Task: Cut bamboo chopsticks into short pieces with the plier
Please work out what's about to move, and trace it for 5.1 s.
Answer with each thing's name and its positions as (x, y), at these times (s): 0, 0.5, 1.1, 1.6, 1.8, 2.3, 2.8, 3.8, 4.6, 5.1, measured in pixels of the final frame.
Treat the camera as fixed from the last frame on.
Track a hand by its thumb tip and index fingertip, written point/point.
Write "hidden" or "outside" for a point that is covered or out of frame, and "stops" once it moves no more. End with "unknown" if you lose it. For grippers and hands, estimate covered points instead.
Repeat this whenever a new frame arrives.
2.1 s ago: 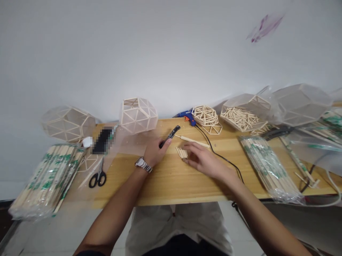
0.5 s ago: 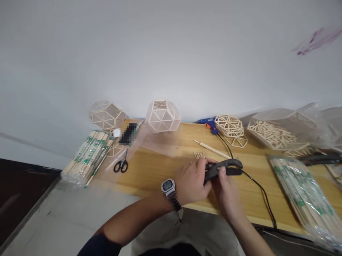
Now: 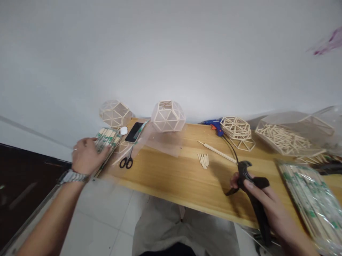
black-handled cutting pliers: (250, 186) (223, 187) (225, 182) (253, 185) stops
bundle of chopsticks in green-printed wrappers: (104, 142) (99, 142) (164, 159) (189, 169) (190, 171) (194, 175) (193, 171) (191, 168) stops
clear plastic chopstick bag: (104, 142) (99, 142) (164, 161) (189, 169) (190, 171) (194, 175) (193, 171) (191, 168) stops
left hand: (112, 144)/(100, 140) (107, 146)/(92, 142) (164, 176)/(158, 149) unknown
right hand: (243, 178)/(234, 180) (214, 185)/(216, 177) (212, 177)/(207, 166) (198, 165)/(193, 156) (193, 169)/(193, 163) (198, 173)/(197, 175) (203, 170)/(201, 173) (196, 171)/(197, 158) (198, 165)/(196, 167) (203, 169)/(198, 162)

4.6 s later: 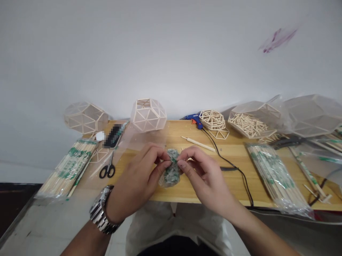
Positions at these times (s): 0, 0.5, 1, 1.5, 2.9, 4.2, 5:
bundle of chopsticks in green-printed wrappers: (172, 168) (171, 169) (171, 167) (169, 166) (171, 171) (169, 172) (168, 178)
clear plastic chopstick bag: (172, 168) (171, 169) (169, 169) (168, 168) (170, 171) (168, 172) (168, 178)
left hand: (166, 162)/(167, 162) (159, 164)/(160, 162) (159, 161)/(162, 159) (155, 160)/(157, 158) (158, 164)/(162, 161) (157, 165)/(159, 162) (168, 155)/(167, 156)
right hand: (180, 162)/(179, 164) (185, 165)/(180, 160) (180, 181)/(171, 172) (183, 170)/(179, 176) (176, 151)/(174, 156) (177, 154)/(174, 161) (175, 155)/(170, 159)

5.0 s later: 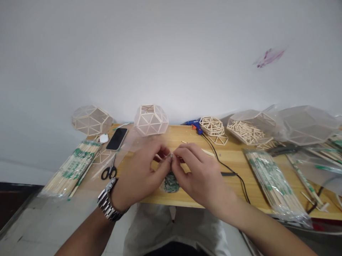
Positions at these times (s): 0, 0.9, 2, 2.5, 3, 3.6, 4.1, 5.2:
bundle of chopsticks in green-printed wrappers: (171, 178) (172, 178) (179, 164) (189, 172) (198, 173) (216, 170) (225, 167) (224, 175)
clear plastic chopstick bag: (171, 178) (172, 178) (176, 167) (186, 174) (193, 175) (182, 177) hidden (170, 197)
left hand: (171, 157)/(170, 158) (169, 161)/(171, 157) (179, 180)/(178, 161) (177, 191)/(170, 168) (170, 179)/(172, 185) (149, 175)/(146, 186) unknown
right hand: (178, 157)/(173, 160) (179, 156)/(175, 158) (167, 178)/(181, 148) (197, 158)/(203, 151) (222, 156)/(225, 153) (239, 155)/(242, 152) (250, 151)/(255, 148) (249, 157)/(250, 148)

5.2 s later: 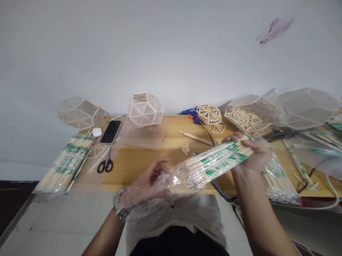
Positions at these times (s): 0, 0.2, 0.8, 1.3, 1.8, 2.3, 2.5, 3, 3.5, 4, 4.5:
bundle of chopsticks in green-printed wrappers: (219, 162) (216, 163) (214, 168) (232, 173) (224, 198) (222, 194) (217, 194) (215, 193) (213, 194) stops
clear plastic chopstick bag: (166, 186) (159, 189) (152, 195) (148, 180) (159, 174) (161, 166) (159, 165) (160, 167) (162, 166) (164, 161) (165, 158)
left hand: (171, 193)/(169, 161) (176, 184)/(172, 164) (165, 173)/(166, 173) (154, 167)/(149, 160) (166, 165)/(160, 155) (140, 168)/(139, 160) (134, 166)/(140, 159) unknown
right hand: (246, 143)/(247, 134) (242, 143)/(244, 136) (241, 146)/(244, 139) (254, 148)/(252, 137) (213, 186)/(187, 153) (214, 177)/(203, 166) (211, 178)/(201, 166) (204, 180)/(196, 170) (202, 176)/(194, 167) (200, 173)/(194, 164) (199, 173)/(193, 164)

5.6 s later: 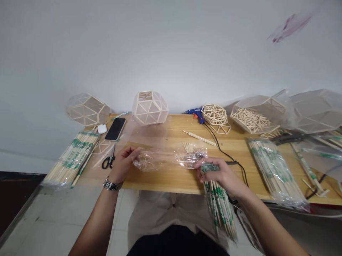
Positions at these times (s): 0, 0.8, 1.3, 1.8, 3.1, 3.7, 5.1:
bundle of chopsticks in green-printed wrappers: (219, 199) (203, 203) (221, 165) (166, 158) (158, 159) stops
clear plastic chopstick bag: (169, 158) (167, 150) (155, 152) (164, 129) (155, 139) (152, 137) (164, 131)
left hand: (140, 149)/(137, 156) (167, 163)/(168, 141) (155, 156)/(156, 145) (162, 134)/(166, 127) (162, 147)/(161, 136) (159, 147)/(159, 141) (152, 143)/(148, 131)
right hand: (203, 179)/(197, 170) (191, 171)/(182, 158) (239, 140)/(245, 137) (174, 145)/(176, 146) (197, 137)/(195, 136) (200, 123)/(196, 123) (181, 132)/(183, 136)

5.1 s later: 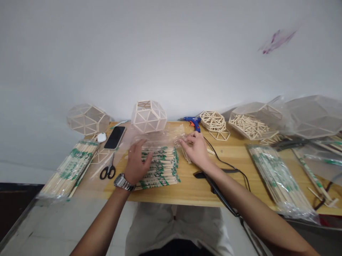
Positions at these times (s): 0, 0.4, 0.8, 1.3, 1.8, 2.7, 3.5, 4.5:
clear plastic chopstick bag: (163, 139) (166, 139) (177, 137) (195, 130) (176, 133) (182, 134) (180, 139) (170, 138)
empty green-printed chopstick wrapper: (123, 123) (123, 123) (129, 122) (143, 119) (174, 114) (184, 130) hidden hidden
left hand: (151, 152)/(147, 139) (140, 138)/(134, 125) (121, 118)/(123, 116) (126, 119)/(125, 119) (170, 111)/(165, 108) (183, 135)/(182, 136) (182, 152)/(187, 143) (148, 143)/(142, 137)
right hand: (180, 139)/(182, 144) (188, 140)/(185, 140) (201, 136)/(197, 131) (223, 135)/(215, 137) (191, 146)/(185, 145) (188, 147)/(183, 148) (193, 152)/(188, 151) unknown

